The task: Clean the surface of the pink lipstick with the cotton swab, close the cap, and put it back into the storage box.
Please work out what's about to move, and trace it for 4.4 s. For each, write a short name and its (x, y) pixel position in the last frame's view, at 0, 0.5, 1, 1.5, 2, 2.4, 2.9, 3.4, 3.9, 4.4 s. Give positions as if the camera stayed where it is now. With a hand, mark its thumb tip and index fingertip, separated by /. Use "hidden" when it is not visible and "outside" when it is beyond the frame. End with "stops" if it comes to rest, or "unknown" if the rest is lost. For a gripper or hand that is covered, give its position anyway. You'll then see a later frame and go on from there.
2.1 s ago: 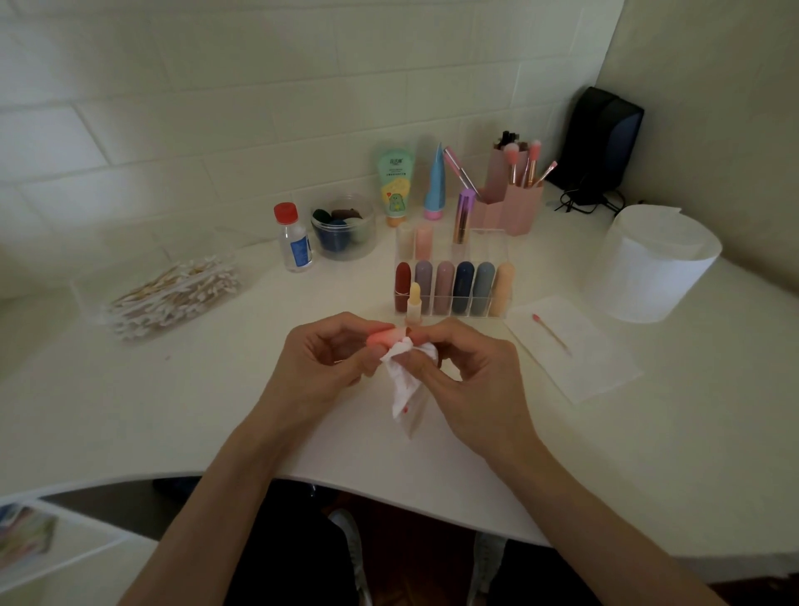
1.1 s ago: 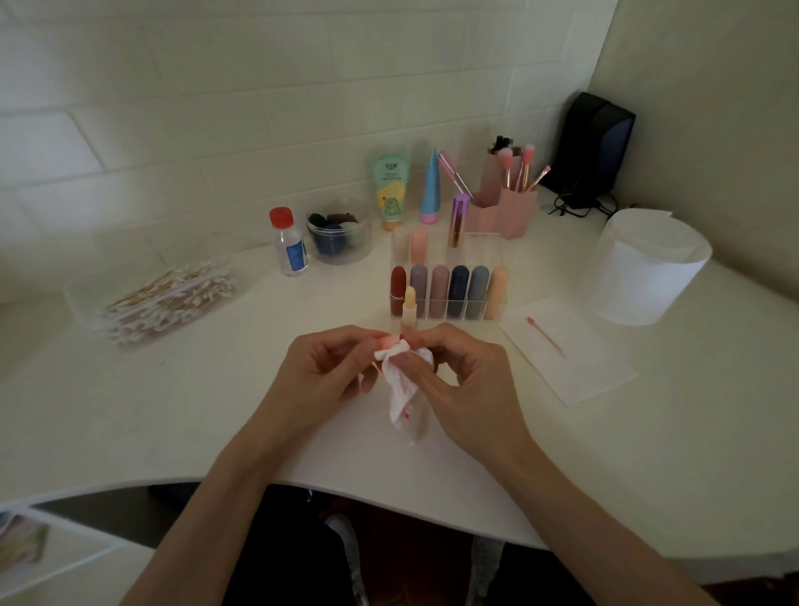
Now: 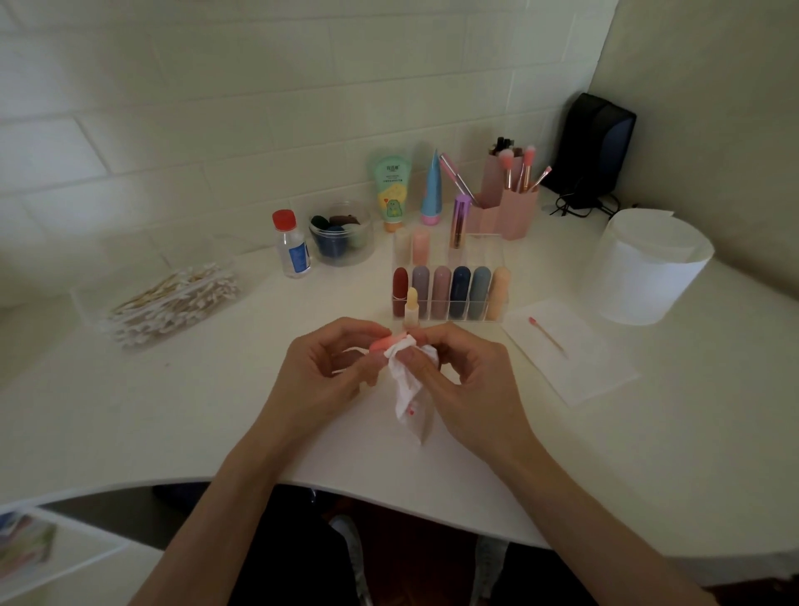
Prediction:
coral pink lipstick cap: (386, 342) (389, 341) (384, 346) (386, 349) (392, 343) (391, 344) (383, 343) (382, 345) (317, 322) (327, 335)
crumpled stained tissue: (411, 387) (413, 388) (412, 389) (414, 389) (414, 390) (415, 389) (412, 388) (411, 386) (435, 360) (408, 402)
left hand: (380, 350)/(388, 336) (376, 342)/(392, 339) (366, 336)/(394, 351) (368, 339)/(393, 370) (375, 347)/(391, 347) (377, 348)/(391, 343) (383, 348)/(385, 328) (378, 355)/(382, 337) (318, 325)/(316, 307) (331, 338)/(333, 321)
right hand: (407, 349)/(403, 337) (409, 348)/(404, 335) (407, 350)/(403, 336) (407, 353)/(406, 341) (409, 350)/(407, 337) (408, 350)/(408, 338) (407, 348)/(405, 336) (403, 353)/(403, 339) (439, 331)/(437, 324) (384, 390)/(386, 379)

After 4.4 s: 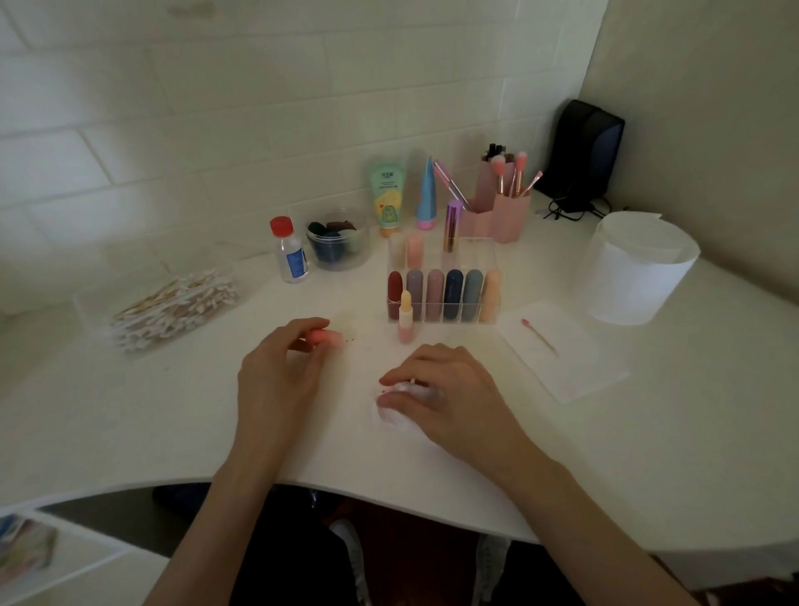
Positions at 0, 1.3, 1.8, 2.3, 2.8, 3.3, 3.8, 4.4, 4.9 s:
pink lipstick with yellow tip: (406, 317) (406, 315) (402, 299) (426, 300) (423, 309) (418, 310) (417, 314) (412, 310) (419, 306)
crumpled stained tissue: (402, 402) (430, 407) stops
pink-stained cotton swab: (539, 337) (534, 331) (457, 307) (437, 324) (436, 332) (430, 333) stops
left hand: (328, 340)/(329, 324) (413, 322)/(397, 313) (407, 319)/(408, 314) (413, 335)/(418, 322) (420, 341)/(427, 320) (419, 343)/(411, 326) (418, 342)/(416, 320) (422, 341)/(425, 310) (411, 329)/(420, 319)
right hand: (379, 391)/(381, 380) (551, 336)/(555, 337) (476, 317)/(467, 304) (448, 331)/(441, 322) (445, 335)/(436, 316) (442, 335)/(433, 320) (438, 337)/(431, 321) (436, 337)/(427, 322) (440, 333)/(431, 316)

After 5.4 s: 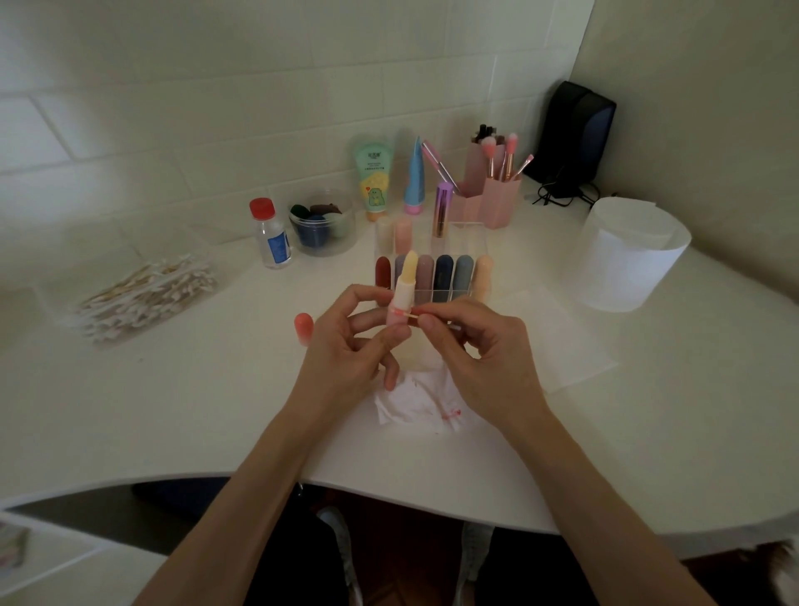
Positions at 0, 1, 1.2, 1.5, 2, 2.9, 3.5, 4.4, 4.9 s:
pink-stained cotton swab: (416, 316) (417, 317) (417, 317) (414, 319) (416, 318) (412, 322) (412, 322) (419, 317) (479, 284)
left hand: (407, 324)/(395, 302) (398, 318)/(403, 309) (404, 323)/(413, 304) (406, 326)/(412, 298) (392, 314)/(409, 302) (407, 330)/(410, 304) (410, 332)/(413, 310) (395, 321)/(412, 316) (403, 317)/(393, 307)
right hand: (426, 321)/(417, 307) (427, 322)/(417, 308) (427, 321)/(418, 306) (424, 324)/(414, 309) (426, 322)/(417, 307) (421, 324)/(411, 310) (423, 325)/(413, 312) (428, 322)/(418, 314) (492, 292)/(484, 287)

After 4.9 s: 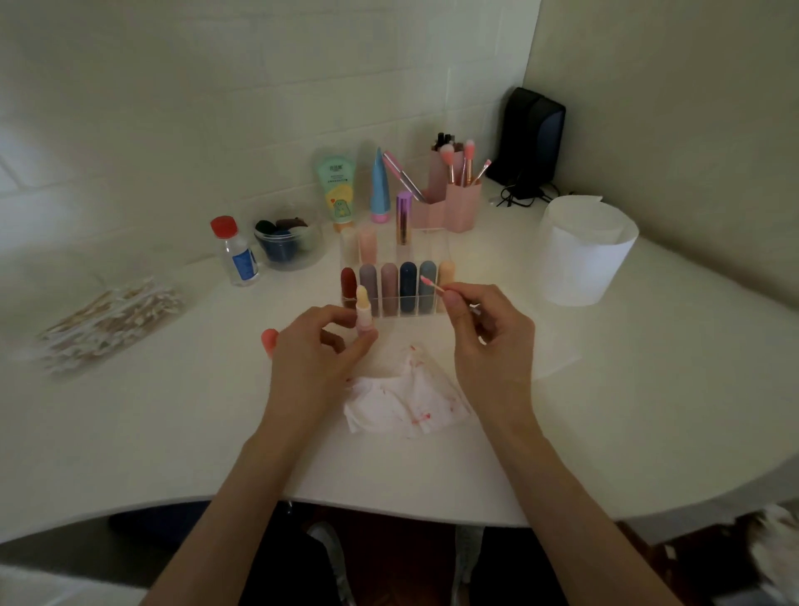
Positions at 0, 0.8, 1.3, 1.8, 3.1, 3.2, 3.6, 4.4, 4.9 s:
coral pink lipstick cap: (270, 341) (270, 341) (270, 341) (307, 323) (328, 350) stops
pink-stained cotton swab: (439, 289) (434, 292) (437, 286) (382, 317) (345, 360) (346, 357) (358, 342) (343, 361) (358, 345)
left hand: (370, 325)/(360, 316) (378, 323)/(365, 316) (294, 321)/(283, 303) (291, 322)/(315, 325) (320, 343)/(330, 345) (323, 345)/(333, 347) (324, 344)/(337, 346) (316, 344)/(327, 343) (321, 346)/(329, 339)
right hand: (452, 295)/(445, 292) (446, 298)/(438, 293) (453, 294)/(444, 294) (403, 324)/(398, 314) (368, 355)/(371, 358) (371, 352)/(373, 357) (379, 344)/(383, 340) (373, 354)/(374, 363) (386, 339)/(387, 350)

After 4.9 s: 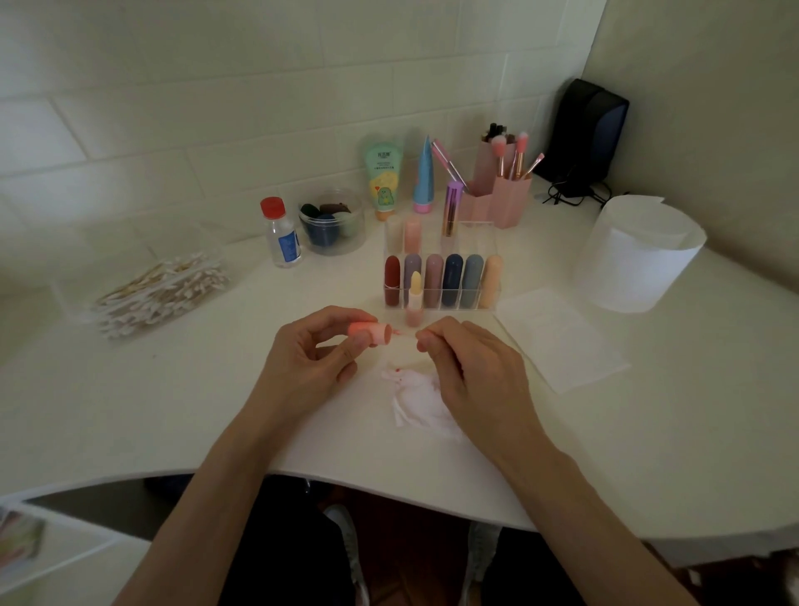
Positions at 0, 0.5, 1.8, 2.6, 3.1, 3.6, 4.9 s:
coral pink lipstick cap: (371, 334) (371, 325) (349, 309) (331, 313) (327, 315) (327, 312) (369, 300)
pink lipstick with yellow tip: (415, 300) (415, 300) (398, 291) (374, 298) (376, 300) (384, 315) (403, 299)
pink-stained cotton swab: (409, 335) (530, 316) (535, 334) stops
left hand: (365, 333)/(372, 327) (372, 324)/(367, 326) (384, 303)/(390, 294) (366, 296)/(375, 288) (363, 295)/(375, 285) (384, 298)/(364, 320) (374, 307)/(365, 292)
right hand: (432, 331)/(429, 342) (544, 323)/(544, 321) (400, 321)/(405, 306) (390, 314)/(376, 311) (394, 315)/(387, 299) (382, 333)/(398, 310) (407, 310)/(409, 282)

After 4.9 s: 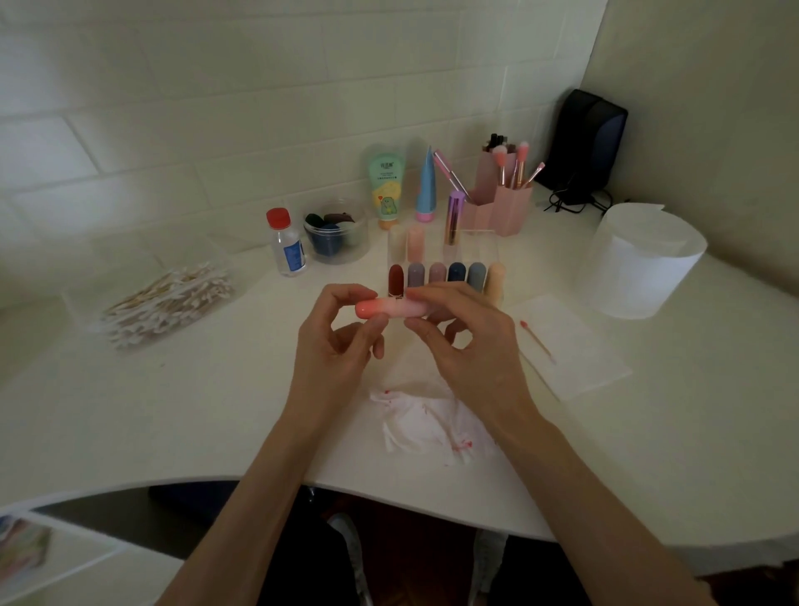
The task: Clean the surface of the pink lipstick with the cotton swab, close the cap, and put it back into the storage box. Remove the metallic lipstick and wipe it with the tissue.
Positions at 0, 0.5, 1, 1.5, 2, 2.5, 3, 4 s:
coral pink lipstick cap: (373, 309) (376, 306) (402, 206) (433, 223) (435, 230) stops
pink lipstick with yellow tip: (407, 307) (406, 313) (418, 227) (436, 242) (434, 251) stops
metallic gold lipstick: (453, 225) (453, 225) (453, 225) (453, 225) (453, 225) (460, 203) (442, 280) (428, 284)
purple lipstick cap: (457, 200) (457, 200) (457, 200) (457, 200) (457, 200) (451, 171) (415, 248) (324, 320)
left hand: (378, 315)/(369, 301) (383, 316)/(376, 287) (409, 213)/(399, 195) (437, 233)/(434, 217) (454, 235)/(441, 203) (468, 189)/(458, 179) (424, 256)/(431, 251) (332, 331)/(331, 311)
right hand: (411, 318)/(413, 291) (402, 325)/(407, 298) (482, 293)/(484, 269) (492, 290)/(494, 271) (491, 291)/(493, 273) (496, 276)/(497, 268) (442, 298)/(442, 283) (433, 305)/(442, 292)

